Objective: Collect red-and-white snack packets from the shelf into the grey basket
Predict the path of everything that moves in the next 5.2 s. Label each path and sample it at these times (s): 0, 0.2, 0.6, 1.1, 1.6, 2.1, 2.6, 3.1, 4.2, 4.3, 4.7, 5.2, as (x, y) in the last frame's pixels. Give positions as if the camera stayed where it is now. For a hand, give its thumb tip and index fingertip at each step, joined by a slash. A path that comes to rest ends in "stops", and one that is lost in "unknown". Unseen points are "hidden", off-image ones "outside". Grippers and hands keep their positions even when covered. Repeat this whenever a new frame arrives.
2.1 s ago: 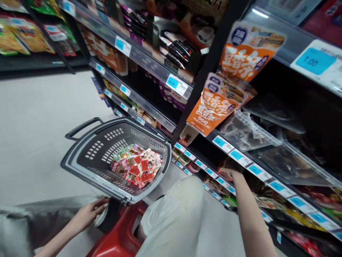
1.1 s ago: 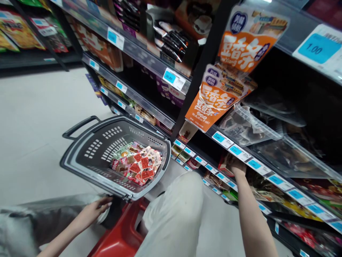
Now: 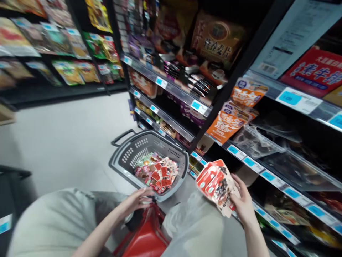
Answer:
stack of red-and-white snack packets: (217, 186) (158, 210) (136, 226) (138, 209) (144, 194) (142, 190) (147, 190) (145, 191) (139, 192) (139, 191) (139, 189) (144, 190)
right hand: (228, 192)/(231, 176) (179, 196)/(170, 178) (152, 199)/(129, 196) (140, 179)/(130, 169) (152, 180)/(167, 168) (151, 190)/(158, 183) (156, 187)/(161, 182) (154, 187)/(158, 182) (166, 181)/(168, 176) (173, 179)/(175, 174) (164, 182)/(166, 179) (159, 184)/(162, 178)

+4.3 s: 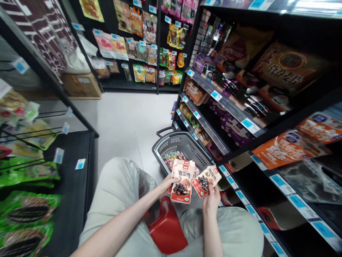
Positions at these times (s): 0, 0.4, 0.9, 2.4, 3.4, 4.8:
right hand: (210, 184)/(211, 181) (200, 183)/(200, 181) (197, 183)/(197, 179) (195, 183)/(196, 184) (195, 183)/(192, 181) (207, 184)/(206, 186)

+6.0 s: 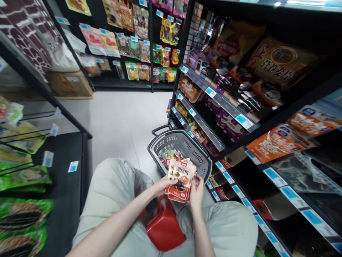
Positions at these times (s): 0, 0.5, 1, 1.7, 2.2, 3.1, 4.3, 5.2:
left hand: (178, 182)/(182, 179) (178, 179)/(182, 176) (175, 175)/(179, 172) (177, 179)/(182, 176) (179, 182)/(183, 179) (177, 179)/(171, 161) (176, 179)/(179, 172) (176, 176)/(178, 171)
right hand: (193, 180)/(194, 175) (192, 181)/(192, 181) (210, 182)/(212, 182) (192, 180)/(190, 178) (184, 182)/(186, 180) (196, 182)/(196, 181) (185, 180)/(188, 174) (187, 182)/(189, 180)

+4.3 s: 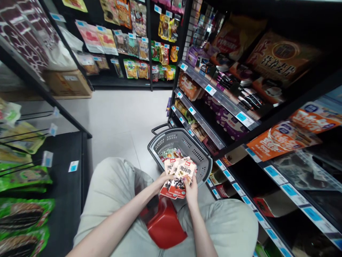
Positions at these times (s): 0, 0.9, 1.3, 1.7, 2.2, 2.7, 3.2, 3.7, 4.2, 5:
stack of red-and-white snack packets: (176, 178) (175, 178) (174, 177) (174, 177) (171, 171) (174, 176) (173, 177) (172, 177) (172, 174) (174, 178)
red-and-white snack packet: hidden hidden hidden (189, 180) (192, 173) hidden hidden hidden hidden hidden
red-and-white snack packet: hidden hidden hidden hidden hidden hidden hidden (179, 177) (195, 174) hidden
left hand: (176, 178)/(179, 171) (177, 175)/(178, 170) (176, 175)/(177, 168) (176, 175)/(177, 168) (172, 169)/(172, 162) (176, 173)/(177, 169) (177, 174)/(178, 171) (176, 174)/(178, 167) (173, 169)/(174, 166) (177, 176)/(179, 171)
right hand: (185, 179)/(188, 172) (188, 180)/(189, 179) (185, 181)/(192, 171) (188, 181)/(195, 177) (202, 178)/(203, 177) (181, 182)/(183, 181) (184, 183)/(182, 181) (180, 180)/(188, 172) (200, 177)/(200, 177) (180, 181)/(183, 179)

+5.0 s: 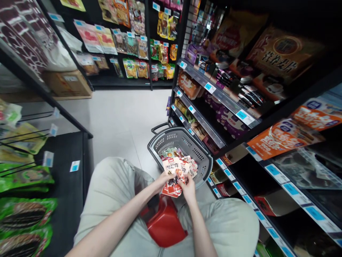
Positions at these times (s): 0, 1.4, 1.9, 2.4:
red-and-white snack packet: hidden (180, 176) (192, 174) (189, 169)
left hand: (176, 175)/(178, 170) (177, 175)/(178, 165) (176, 174)/(174, 163) (176, 174)/(174, 163)
right hand: (179, 181)/(182, 178) (187, 177)/(188, 179) (198, 175)/(198, 177) (190, 177)/(191, 176)

